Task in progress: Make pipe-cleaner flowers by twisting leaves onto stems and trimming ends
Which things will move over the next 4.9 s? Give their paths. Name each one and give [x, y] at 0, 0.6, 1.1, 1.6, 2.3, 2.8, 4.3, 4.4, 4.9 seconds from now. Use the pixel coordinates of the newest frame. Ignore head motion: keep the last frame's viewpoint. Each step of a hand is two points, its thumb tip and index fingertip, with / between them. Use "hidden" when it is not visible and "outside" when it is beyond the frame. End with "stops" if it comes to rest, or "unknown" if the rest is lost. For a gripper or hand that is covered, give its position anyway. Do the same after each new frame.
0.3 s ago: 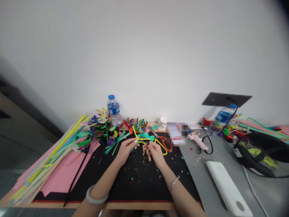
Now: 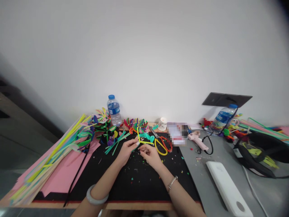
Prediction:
yellow and green pipe-cleaner leaf: [140, 141] [141, 143] [140, 144] [138, 148] [141, 152] [140, 149] [138, 142] stops
left hand: [139, 144]/[140, 141] [141, 145]/[142, 143] [140, 145]/[141, 140] [139, 144]/[140, 146] [144, 150]/[143, 154] [141, 145]/[139, 148] [136, 140]/[136, 140] stops
right hand: [140, 152]/[139, 150] [145, 149]/[145, 150] [146, 146]/[146, 147] [144, 148]/[143, 149] [150, 143]/[148, 141] [148, 144]/[148, 147] [145, 146]/[144, 150] [141, 152]/[142, 153] [145, 153]/[144, 155]

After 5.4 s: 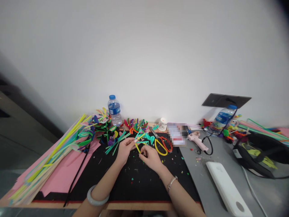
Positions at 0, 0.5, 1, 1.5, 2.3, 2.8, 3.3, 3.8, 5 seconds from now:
yellow and green pipe-cleaner leaf: [138, 142] [138, 142] [142, 146] stops
left hand: [137, 140]/[136, 140] [136, 140]/[136, 140] [140, 145]/[139, 145] [139, 144]/[138, 142] [141, 147]/[141, 146] [141, 149]/[143, 145] [141, 148]/[141, 148] [142, 147]/[143, 148] [141, 147]/[140, 154]
right hand: [141, 155]/[142, 154] [142, 153]/[142, 154] [151, 145]/[151, 151] [150, 142]/[150, 148] [149, 144]/[150, 144] [150, 143]/[151, 145] [149, 143]/[150, 145] stops

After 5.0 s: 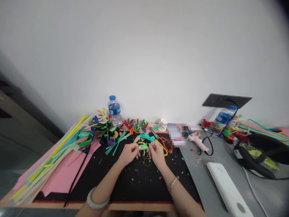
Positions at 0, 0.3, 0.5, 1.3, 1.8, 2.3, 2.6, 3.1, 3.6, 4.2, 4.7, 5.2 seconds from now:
yellow and green pipe-cleaner leaf: [143, 147] [142, 150] [142, 151] [142, 150] [137, 144] [143, 150] [144, 150] [144, 151] [143, 153] [139, 157] [138, 148] [136, 146]
left hand: [141, 147]/[140, 154] [143, 150]/[144, 153] [143, 150]/[141, 158] [142, 150]/[141, 158] [139, 143]/[138, 151] [142, 151]/[142, 155] [142, 151]/[143, 154] [142, 151]/[143, 155] [144, 151]/[142, 161] [144, 150]/[143, 157] [142, 145]/[144, 149] [140, 142]/[138, 146]
right hand: [149, 144]/[150, 148] [146, 147]/[147, 150] [145, 148]/[146, 150] [146, 147]/[147, 149] [161, 140]/[161, 139] [145, 147]/[148, 154] [146, 146]/[149, 154] [146, 148]/[147, 154] [147, 148]/[148, 154] [146, 149]/[147, 155] [160, 143]/[159, 141] [162, 145]/[163, 140]

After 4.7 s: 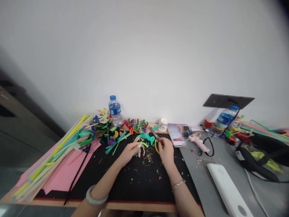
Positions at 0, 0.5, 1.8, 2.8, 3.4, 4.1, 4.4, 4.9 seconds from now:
yellow and green pipe-cleaner leaf: [138, 148] [135, 146] [134, 144] [134, 144] [134, 146] [133, 142] [133, 141] [134, 140]
red and yellow scissors: [158, 140] [158, 141] [149, 149] [150, 149] [150, 150] [149, 149] stops
left hand: [142, 145]/[144, 149] [140, 142]/[137, 146] [137, 141]/[137, 143] [137, 141]/[137, 143] [137, 142]/[138, 146] [137, 143]/[136, 138] [135, 141]/[136, 137] [134, 140]/[136, 138]
right hand: [160, 143]/[158, 141] [161, 146]/[163, 140] [149, 154]/[152, 153] [149, 155]/[152, 153] [149, 155]/[154, 155] [148, 153]/[154, 154] [147, 153]/[153, 155] [146, 152]/[152, 156]

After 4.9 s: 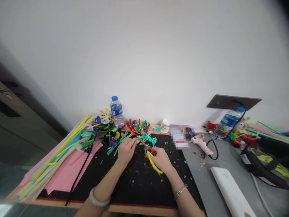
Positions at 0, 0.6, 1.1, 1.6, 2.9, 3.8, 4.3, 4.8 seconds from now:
yellow and green pipe-cleaner leaf: [136, 141] [133, 143] [134, 148] [133, 143] [138, 141] [133, 142] stops
left hand: [136, 142]/[137, 139] [136, 142]/[137, 144] [137, 144]/[136, 147] [138, 143]/[137, 142] [137, 142]/[139, 141] [136, 140]/[137, 140] [132, 137]/[133, 137] [135, 138]/[135, 141]

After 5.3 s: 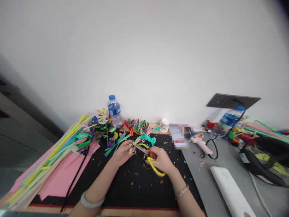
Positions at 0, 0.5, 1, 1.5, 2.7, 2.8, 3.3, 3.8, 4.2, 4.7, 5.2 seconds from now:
yellow and green pipe-cleaner leaf: [131, 146] [133, 144] [133, 142] [133, 143] [134, 146] [135, 146] [137, 147] [139, 149] [142, 153] [139, 152] [141, 149]
red and yellow scissors: [149, 154] [151, 152] [150, 152] [149, 153] [153, 153] [155, 149] [160, 141] [159, 143] stops
bunch of multicolored pipe-cleaner leaves: [141, 126] [141, 126] [141, 126] [141, 126] [141, 126] [141, 126] [143, 126] [149, 124] stops
left hand: [133, 145]/[133, 144] [139, 144]/[137, 140] [135, 142]/[137, 139] [134, 141]/[136, 142] [136, 147]/[135, 149] [137, 146]/[137, 149] [139, 148]/[143, 145] [141, 150]/[146, 147] [145, 153]/[149, 151] [144, 151]/[144, 153] [144, 148]/[144, 144]
right hand: [147, 162]/[153, 159] [148, 158]/[154, 159] [147, 156]/[153, 159] [146, 157]/[153, 160] [155, 156]/[158, 159] [156, 153]/[158, 155] [162, 146]/[162, 142] [160, 144]/[159, 146] [147, 149]/[146, 157] [146, 153]/[146, 161] [147, 152]/[148, 160]

